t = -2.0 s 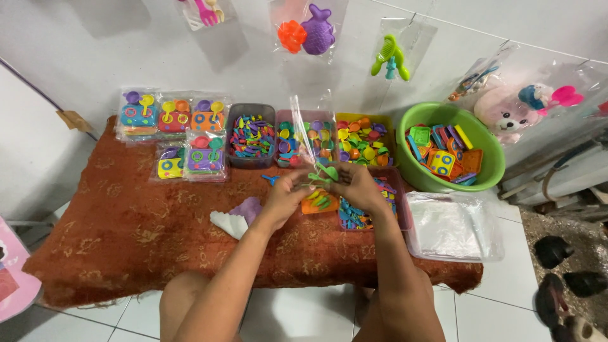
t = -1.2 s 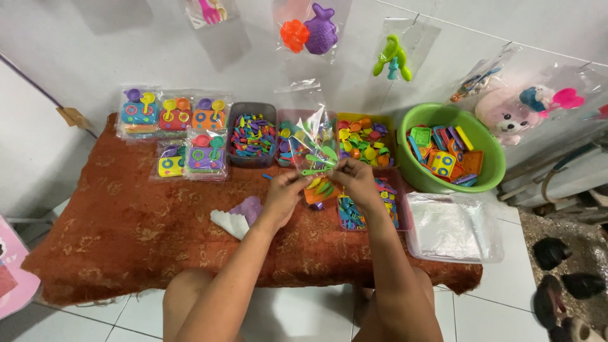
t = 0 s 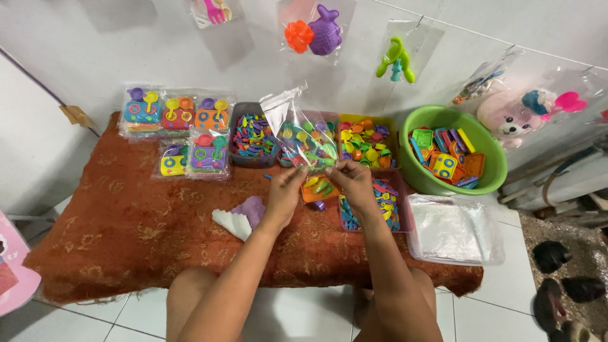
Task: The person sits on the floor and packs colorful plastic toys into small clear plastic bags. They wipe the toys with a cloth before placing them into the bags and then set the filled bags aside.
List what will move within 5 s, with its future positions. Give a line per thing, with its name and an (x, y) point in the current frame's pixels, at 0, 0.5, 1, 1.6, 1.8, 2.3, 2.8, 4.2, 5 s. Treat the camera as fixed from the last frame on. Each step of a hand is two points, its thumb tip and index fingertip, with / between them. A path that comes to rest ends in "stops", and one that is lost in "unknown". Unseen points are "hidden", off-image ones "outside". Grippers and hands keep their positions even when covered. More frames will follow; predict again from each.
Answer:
clear plastic bag: (304, 143) (315, 148) (308, 152) (309, 153) (309, 155) (318, 165) (322, 161) (345, 167) (341, 165)
orange toy stove: (319, 189) (316, 193) (309, 193) (314, 195) (315, 194) (315, 198) (320, 193) (341, 194) (338, 193)
green toy utensils: (317, 160) (324, 166) (318, 164) (316, 162) (316, 163) (321, 170) (322, 164) (340, 178) (334, 183)
left hand: (310, 167)/(314, 163) (309, 168)/(312, 164) (302, 163)/(301, 159) (297, 160)/(299, 154) (300, 158)/(307, 156) (307, 158)/(307, 152) (317, 183)/(314, 166) (333, 194)/(340, 172) (335, 193)/(335, 167)
right hand: (323, 169)/(332, 173) (315, 178)/(323, 166) (315, 188)/(319, 173) (321, 181)/(325, 165) (323, 180)/(327, 164) (315, 182)/(318, 168) (331, 160)/(334, 164) (357, 157)/(355, 157) (346, 168)/(349, 155)

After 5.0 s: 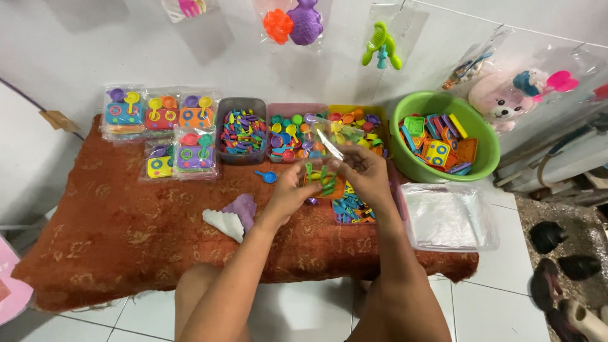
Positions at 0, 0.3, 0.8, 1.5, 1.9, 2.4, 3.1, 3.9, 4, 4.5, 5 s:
clear plastic bag: (329, 159) (329, 158) (327, 162) (306, 159) (299, 162) (245, 144) (264, 161) (308, 198) (308, 197) (305, 194) (308, 186)
orange toy stove: (327, 187) (327, 186) (325, 184) (311, 194) (303, 200) (253, 180) (260, 195) (290, 232) (290, 232) (293, 228) (304, 216)
blue toy pan: (268, 177) (268, 177) (268, 177) (268, 177) (268, 177) (268, 177) (308, 159) (336, 168) (334, 168) (322, 175) (319, 173)
left hand: (324, 188)/(322, 161) (328, 188)/(320, 160) (322, 168)/(324, 165) (320, 171)/(294, 150) (300, 160)/(313, 161) (238, 158)/(230, 139) (245, 149)/(259, 143) (308, 188)/(312, 187) (320, 189)/(324, 189) (312, 183)/(319, 185) (309, 171)/(316, 171)
right hand: (333, 161)/(336, 148) (335, 157)/(336, 149) (335, 155)/(335, 151) (292, 187)/(290, 177) (314, 181)/(294, 157) (277, 182)/(274, 176) (306, 165)/(306, 157) (337, 157)/(332, 154) (334, 158)/(330, 150) (326, 158)/(320, 155) (322, 164)/(330, 132)

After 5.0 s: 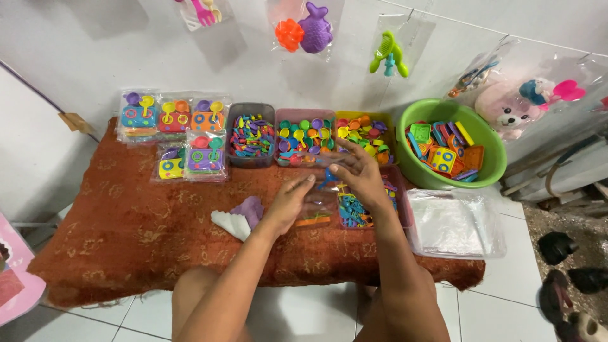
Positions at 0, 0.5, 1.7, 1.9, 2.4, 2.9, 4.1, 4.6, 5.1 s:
clear plastic bag: (316, 190) (329, 184) (303, 156) (299, 157) (297, 149) (295, 146) (315, 172) (325, 199) (324, 195)
orange toy stove: (312, 219) (328, 205) (313, 191) (308, 189) (303, 186) (297, 188) (303, 216) (308, 236) (316, 220)
blue toy pan: (329, 177) (341, 170) (317, 163) (313, 160) (310, 169) (302, 173) (317, 206) (326, 230) (327, 220)
purple toy pot: (317, 203) (317, 203) (317, 203) (317, 203) (317, 203) (317, 203) (347, 151) (338, 156) (334, 160)
left hand: (317, 176)/(324, 176) (336, 211)/(336, 189) (311, 184)/(310, 163) (306, 169)/(306, 158) (307, 162)/(311, 157) (295, 158)/(297, 154) (317, 187)/(317, 184) (334, 214)/(332, 211) (327, 183)/(331, 179)
right hand: (330, 169)/(338, 138) (342, 155)/(339, 149) (323, 189)/(322, 175) (319, 185)/(319, 181) (311, 184)/(321, 189) (317, 195)/(309, 176) (358, 146)/(346, 151) (342, 160)/(342, 156) (336, 163)/(337, 160)

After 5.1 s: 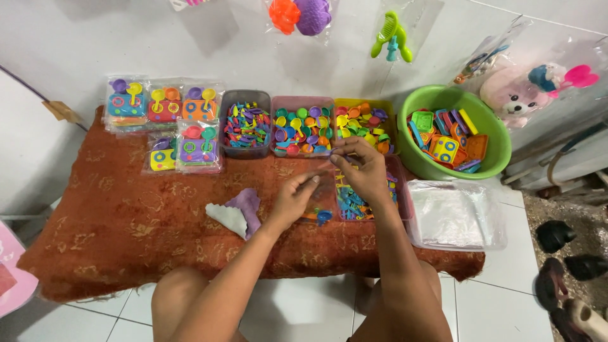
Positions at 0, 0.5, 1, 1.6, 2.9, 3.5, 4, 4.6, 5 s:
purple toy pot: (332, 152) (331, 155) (329, 159) (323, 169) (327, 159) (326, 170) (321, 169) (317, 180) (317, 201)
left hand: (324, 176)/(328, 172) (329, 176)/(330, 173) (326, 174)/(330, 176) (328, 180)/(332, 176) (320, 174)/(329, 171) (321, 178)/(329, 171) (323, 176)/(324, 163) (320, 165)/(320, 154) (314, 168)/(310, 154)
right hand: (334, 155)/(335, 151) (330, 160)/(332, 152) (334, 157)/(333, 144) (328, 167)/(324, 157) (331, 161)/(333, 146) (333, 160)/(330, 154) (327, 162)/(324, 154) (325, 166)/(326, 154) (319, 168)/(319, 166)

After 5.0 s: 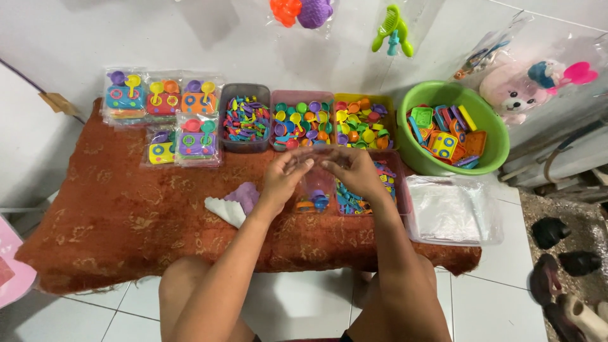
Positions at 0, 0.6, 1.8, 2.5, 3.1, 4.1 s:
clear plastic bag: (314, 181) (331, 173) (312, 118) (304, 120) (307, 118) (315, 124)
orange toy stove: (308, 204) (320, 197) (315, 167) (313, 173) (316, 170) (307, 171)
blue toy pan: (321, 202) (331, 192) (327, 149) (323, 152) (324, 151) (321, 159)
purple toy pot: (316, 195) (326, 185) (311, 144) (304, 151) (301, 149) (302, 157)
left hand: (314, 161)/(310, 147) (327, 200)/(327, 176) (323, 159)/(316, 131) (318, 161)/(313, 140) (316, 150)/(314, 133) (303, 140)/(308, 136)
right hand: (319, 161)/(318, 159) (341, 140)/(342, 143) (323, 151)/(329, 135) (323, 156)/(326, 140) (329, 147)/(331, 144) (334, 142)/(335, 139)

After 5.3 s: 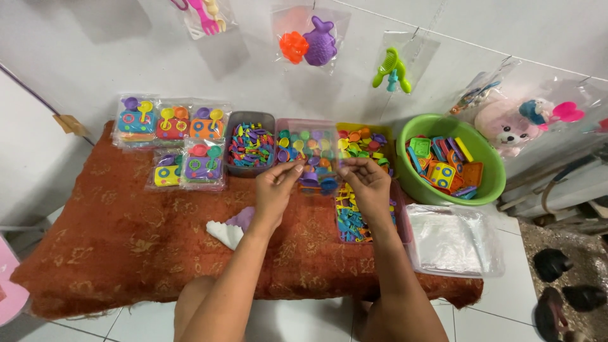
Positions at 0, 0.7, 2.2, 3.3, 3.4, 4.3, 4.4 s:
clear plastic bag: (314, 160) (317, 178) (312, 179) (146, 168) (151, 166) (168, 165) (166, 165)
orange toy stove: (313, 187) (314, 189) (315, 192) (148, 176) (153, 173) (168, 171) (166, 171)
blue toy pan: (329, 185) (329, 185) (323, 169) (154, 158) (160, 156) (176, 155) (176, 157)
purple toy pot: (310, 178) (309, 179) (303, 172) (136, 159) (142, 158) (161, 154) (161, 155)
left hand: (302, 168)/(302, 160) (299, 168)/(302, 160) (308, 178)/(302, 164) (141, 173)/(138, 169) (145, 173)/(141, 164) (158, 167)/(156, 164) (150, 160)/(152, 162)
right hand: (342, 169)/(344, 163) (345, 169)/(343, 162) (331, 187)/(336, 166) (354, 170)/(363, 148) (350, 170)/(359, 148) (340, 177)/(349, 153) (340, 173)/(347, 150)

